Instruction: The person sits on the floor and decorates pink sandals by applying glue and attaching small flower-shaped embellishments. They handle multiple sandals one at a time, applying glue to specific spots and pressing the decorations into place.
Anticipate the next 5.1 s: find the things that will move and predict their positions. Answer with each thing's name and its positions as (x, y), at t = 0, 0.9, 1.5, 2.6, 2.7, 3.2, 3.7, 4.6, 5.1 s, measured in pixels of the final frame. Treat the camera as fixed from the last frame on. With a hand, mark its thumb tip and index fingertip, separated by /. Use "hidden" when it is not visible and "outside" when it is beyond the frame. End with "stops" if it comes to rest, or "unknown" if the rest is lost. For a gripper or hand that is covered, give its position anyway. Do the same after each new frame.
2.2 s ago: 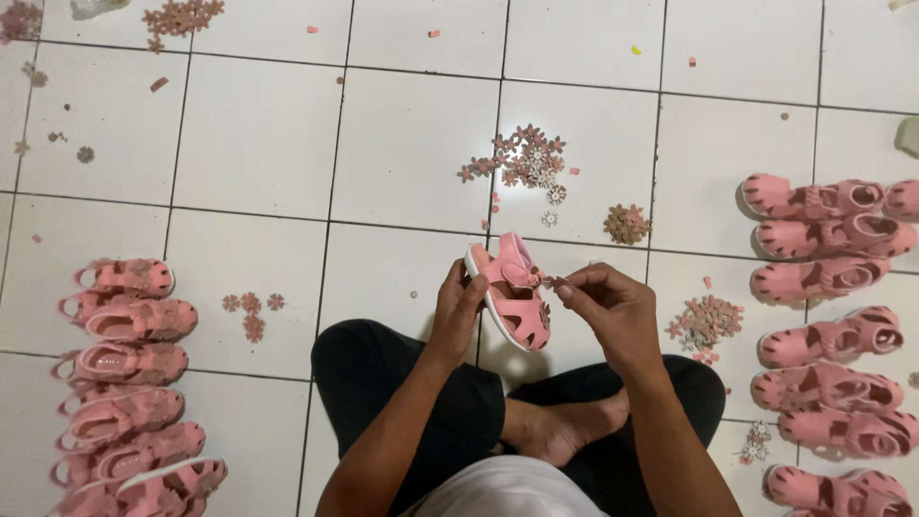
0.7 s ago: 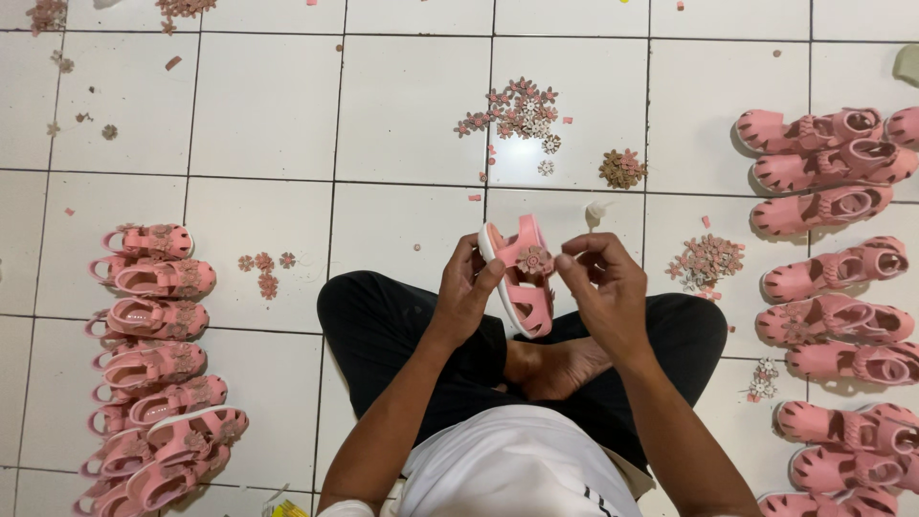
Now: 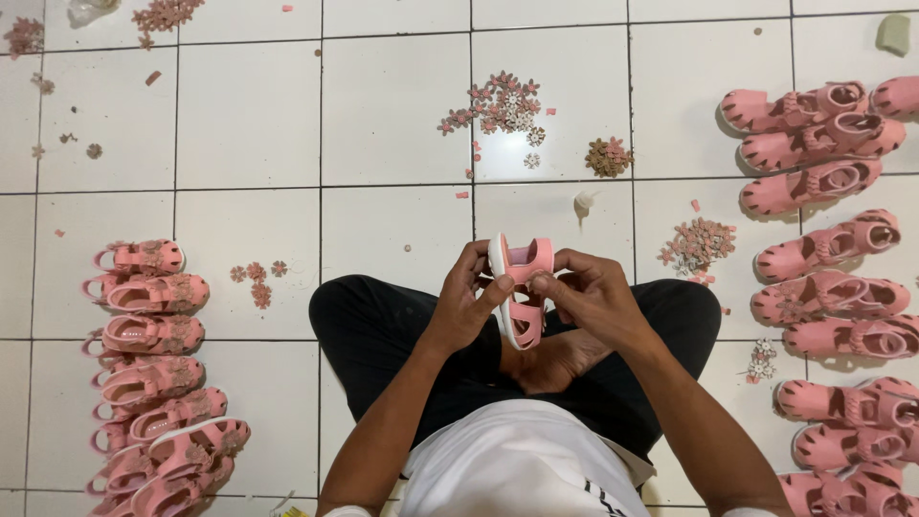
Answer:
pink sandal with white sole: (520, 289) (528, 296) (525, 286) (484, 261) (484, 258) (481, 247) (489, 240) stops
small white glue bottle: (583, 204) (583, 204) (583, 204) (583, 204) (585, 200) (608, 251) (575, 300) (559, 306) (558, 307)
pink flower embellishment: hidden hidden (548, 277) (453, 248) (453, 245) (451, 232) stops
left hand: (509, 279)/(505, 248) (516, 284)/(514, 257) (515, 278)/(508, 244) (444, 232)/(493, 229) (445, 229)/(493, 228) (444, 228)/(481, 222) (454, 225)/(487, 214) stops
right hand: (538, 279)/(531, 273) (545, 283)/(534, 287) (551, 283)/(547, 266) (565, 218)/(600, 190) (558, 206)/(587, 183) (614, 261)/(607, 251) (603, 312)/(611, 287) (593, 316)/(599, 292) (591, 317)/(597, 294)

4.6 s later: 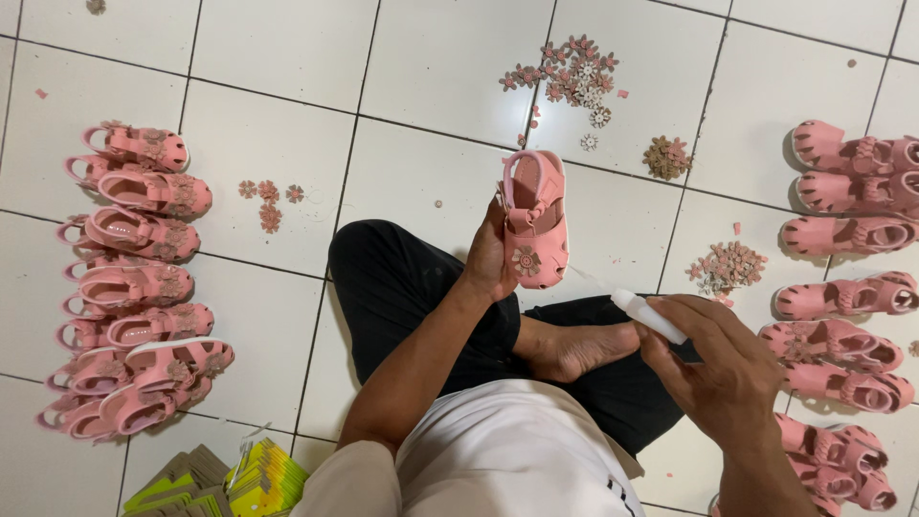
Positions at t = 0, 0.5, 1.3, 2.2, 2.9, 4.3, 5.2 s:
pink sandal with white sole: (534, 220) (535, 222) (536, 222) (521, 224) (397, 239) (297, 275) (399, 200)
small white glue bottle: (648, 316) (648, 317) (649, 317) (668, 309) (614, 200) hidden (606, 202)
pink flower embellishment: (503, 194) (504, 196) (505, 197) (487, 200) (358, 240) hidden (361, 196)
small pink flower embellishment: hidden hidden hidden hidden hidden (285, 190) (427, 220)
left hand: (504, 194)/(537, 189) (505, 194)/(540, 188) (505, 194)/(543, 189) (488, 200)/(518, 192) (359, 238)/(375, 214) (265, 288)/(277, 264) (362, 192)/(388, 171)
right hand: (644, 324)/(661, 302) (643, 325)/(659, 304) (644, 326)/(662, 305) (658, 321)/(676, 295) (596, 193)/(619, 196) (276, 184)/(284, 183) (442, 217)/(440, 221)

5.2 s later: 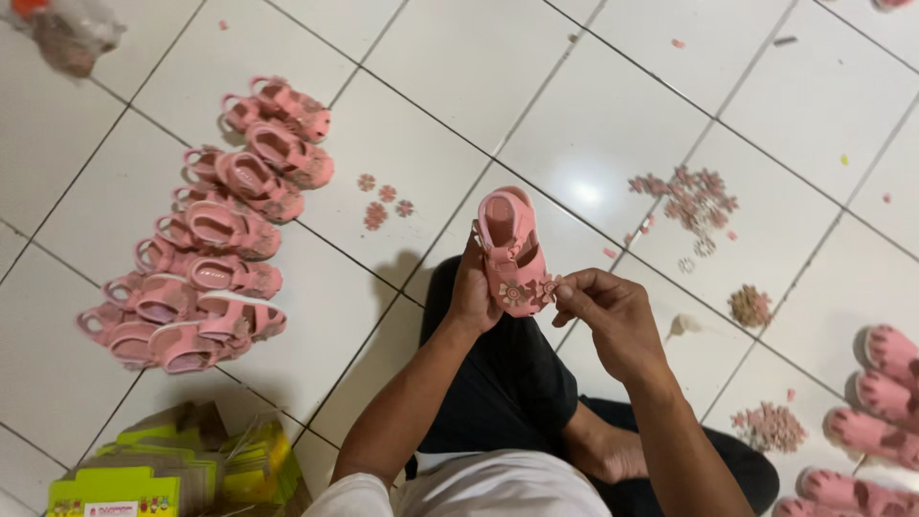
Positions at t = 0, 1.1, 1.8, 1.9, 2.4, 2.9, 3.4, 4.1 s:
pink sandal with white sole: (511, 251) (579, 287) (613, 331) (614, 339) (627, 366) (624, 369) (596, 360) (591, 293)
pink flower embellishment: (478, 234) (550, 264) (608, 296) (617, 304) (634, 330) (632, 335) (588, 324) (581, 275)
small pink flower embellishment: (547, 287) (605, 337) (610, 372) (600, 376) (611, 402) (611, 405) (599, 401) (619, 321)
left hand: (484, 232)/(510, 221) (545, 255)/(581, 261) (614, 280)/(621, 310) (622, 291)/(622, 321) (644, 315)/(631, 349) (642, 318)/(634, 353) (595, 307)/(617, 340) (570, 302)/(578, 277)
right hand: (565, 291)/(557, 293) (617, 339)/(612, 349) (618, 385)/(609, 359) (598, 387)/(593, 377) (620, 422)/(608, 398) (619, 418)/(608, 403) (608, 410)/(605, 387) (675, 311)/(689, 310)

